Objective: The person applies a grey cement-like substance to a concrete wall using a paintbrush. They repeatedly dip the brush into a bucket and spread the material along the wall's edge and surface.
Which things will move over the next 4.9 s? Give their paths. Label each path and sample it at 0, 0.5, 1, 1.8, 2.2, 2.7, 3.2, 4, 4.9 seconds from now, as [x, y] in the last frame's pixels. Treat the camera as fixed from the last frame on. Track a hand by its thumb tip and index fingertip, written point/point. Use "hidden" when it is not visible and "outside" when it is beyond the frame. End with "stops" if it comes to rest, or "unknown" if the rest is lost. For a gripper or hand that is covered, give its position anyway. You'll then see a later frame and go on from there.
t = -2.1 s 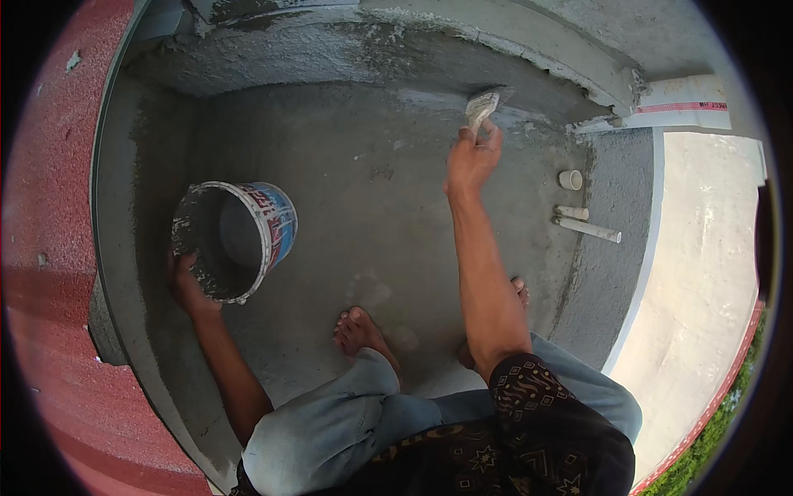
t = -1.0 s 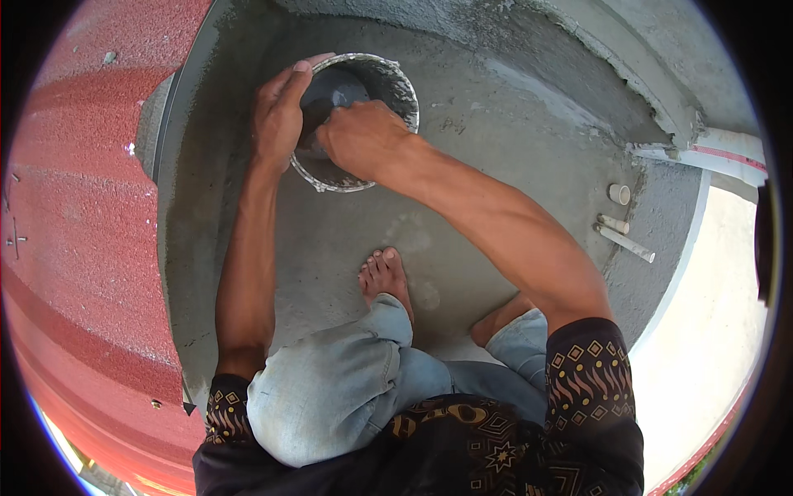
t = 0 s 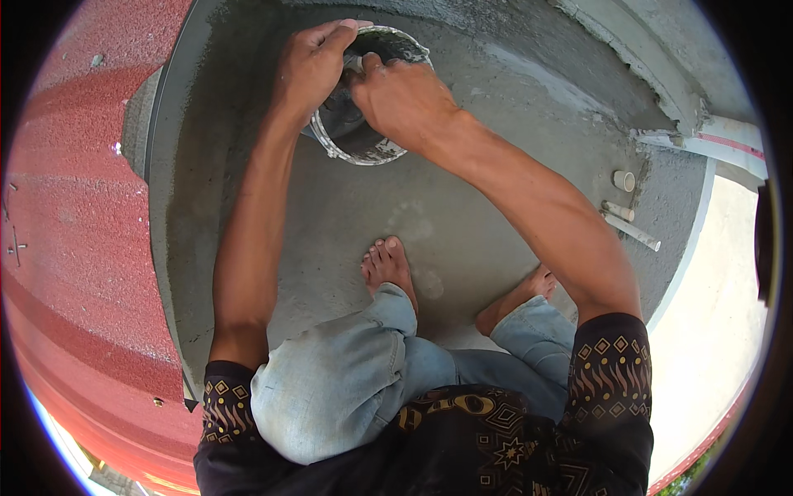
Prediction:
blue and white plastic bucket: [365, 97] [361, 99] [381, 94] [384, 85] [300, 119] [298, 124] [299, 120] [295, 125] [294, 127]
wide paintbrush: [352, 64] [384, 91] [411, 116] [435, 106] [452, 37] [488, 1] outside [461, 3] [546, 37]
left hand: [350, 28]/[366, 30] [378, 29]/[385, 29] [458, 63]/[446, 49] [389, 13]/[373, 33] [255, 112]/[251, 90] [249, 118]/[246, 97] [251, 118]/[248, 96] [246, 126]/[245, 102] [244, 132]/[241, 108]
right hand: [372, 100]/[376, 96] [397, 92]/[395, 92] [415, 111]/[422, 115] [477, 137]/[456, 125] [474, 75]/[460, 68] [505, 31]/[499, 33] [540, 24]/[537, 27] [455, 27]/[451, 34] [535, 65]/[524, 60]

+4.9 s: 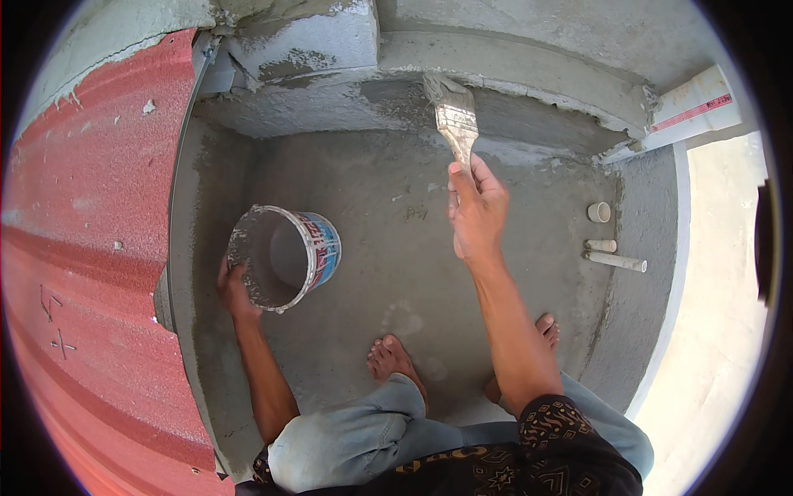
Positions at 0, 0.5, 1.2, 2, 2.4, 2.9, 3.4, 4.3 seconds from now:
wide paintbrush: [456, 124] [416, 93] [414, 130] [471, 110] [448, 129] [492, 121] [439, 101] [389, 115]
right hand: [451, 160]/[444, 156] [447, 102]/[454, 100] [424, 161]/[421, 172] [468, 142]/[460, 143] [456, 159]/[450, 161] [492, 166]/[478, 154] [447, 139]/[435, 139] [368, 147]/[368, 152]

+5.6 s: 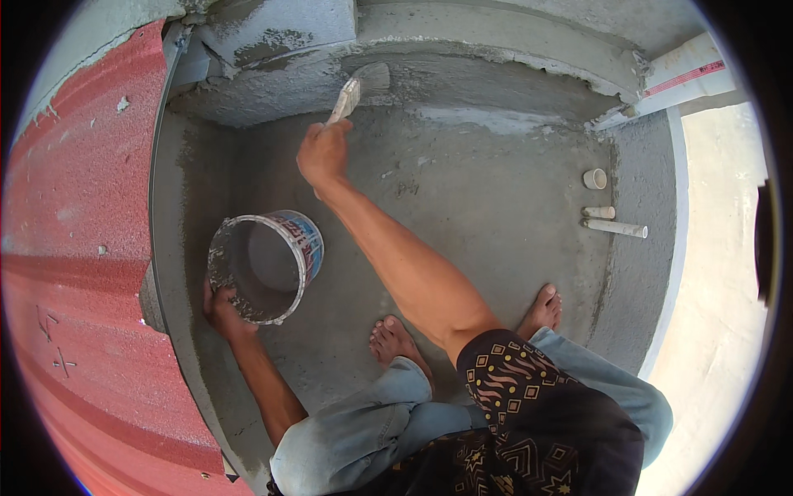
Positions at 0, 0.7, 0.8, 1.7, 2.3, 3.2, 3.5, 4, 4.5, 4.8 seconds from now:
blue and white plastic bucket: [265, 265] [282, 255] [278, 256] [292, 251] [289, 251] [297, 254] [304, 256] [286, 254] stops
wide paintbrush: [351, 94] [406, 144] [361, 170] [280, 258] [275, 220] [315, 250] [303, 266] [318, 247] [369, 150] [406, 94]
left hand: [232, 290]/[219, 259] [224, 236]/[232, 233] [223, 229]/[236, 228] [255, 203]/[262, 203] [257, 200]/[263, 200] [292, 193]/[285, 190] [279, 203]/[276, 201] [242, 208]/[251, 205] [231, 218]/[239, 213] [235, 217]/[242, 212]
right hand: [320, 124]/[335, 127] [427, 181]/[422, 181] [396, 206]/[390, 195] [296, 268]/[308, 267] [297, 242]/[305, 242] [321, 239]/[327, 237] [311, 261]/[322, 263] [353, 249]/[343, 251] [399, 170]/[386, 176] [429, 117]/[414, 119]

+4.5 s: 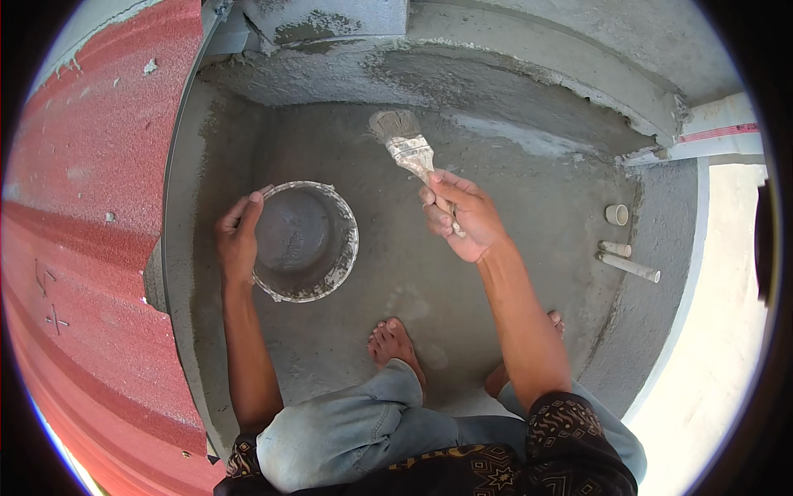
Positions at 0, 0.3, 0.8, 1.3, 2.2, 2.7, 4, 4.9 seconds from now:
blue and white plastic bucket: [302, 241] [305, 242] [289, 242] [272, 260] stops
wide paintbrush: [409, 150] [454, 101] [515, 138] [401, 97] [420, 99] [448, 105] [555, 158] [553, 163]
left hand: [256, 194]/[264, 191] [260, 194]/[268, 190] [235, 205]/[245, 202] [216, 240]/[229, 237] [216, 239]/[230, 235] [218, 235]/[232, 233] [215, 241]/[229, 237] [216, 244]/[228, 239]
right hand: [436, 176]/[421, 180] [473, 128]/[458, 127] [510, 164]/[501, 155] [365, 137]/[404, 109] [415, 150]/[434, 115] [440, 151]/[461, 121] [519, 172]/[542, 156] [527, 175]/[542, 163]

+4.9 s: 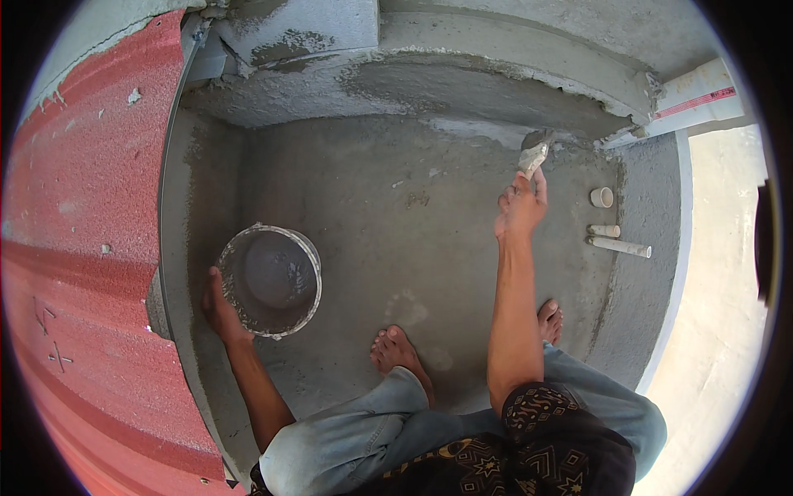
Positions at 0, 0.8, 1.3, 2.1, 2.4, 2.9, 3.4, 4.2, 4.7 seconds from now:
blue and white plastic bucket: [269, 280] [271, 279] [276, 278] [293, 273] [299, 270] [300, 265] [302, 259] [305, 252] [309, 252]
wide paintbrush: [533, 156] [537, 121] [361, 139] [284, 284] [271, 265] [276, 257] [294, 253] [298, 263] [295, 221]
left hand: [211, 271]/[223, 265] [211, 269]/[225, 263] [219, 264]/[231, 260] [248, 231]/[259, 221] [253, 225]/[266, 216] [262, 214]/[273, 208] [264, 211]/[272, 206] [273, 200]/[276, 197] [279, 196]/[281, 195]
right hand: [509, 172]/[523, 158] [536, 157]/[543, 136] [380, 170]/[385, 142] [303, 288]/[301, 283] [290, 274]/[297, 274] [296, 271]/[300, 268] [312, 261]/[315, 254] [315, 256]/[322, 252] [312, 248]/[320, 246]

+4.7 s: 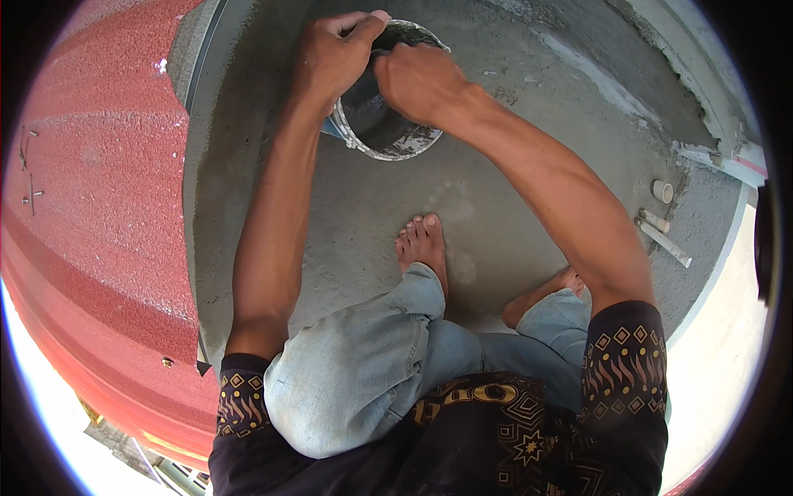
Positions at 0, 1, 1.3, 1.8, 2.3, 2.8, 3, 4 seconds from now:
wide paintbrush: [379, 55] [355, 92] [358, 109] [366, 94] [375, 53] hidden hidden [373, 121]
left hand: [381, 16]/[374, 24] [381, 20]/[376, 29] [381, 20]/[376, 28] [392, 20]/[386, 27] [385, 18]/[384, 24] [395, 23]/[388, 32] [418, 35]/[403, 35] [420, 38]/[403, 41]
right hand: [389, 89]/[396, 92] [382, 94]/[389, 98] [382, 101]/[391, 105] [392, 91]/[397, 98] [379, 87]/[387, 96] [395, 96]/[396, 100] [400, 104]/[395, 104] [389, 115]/[377, 120]

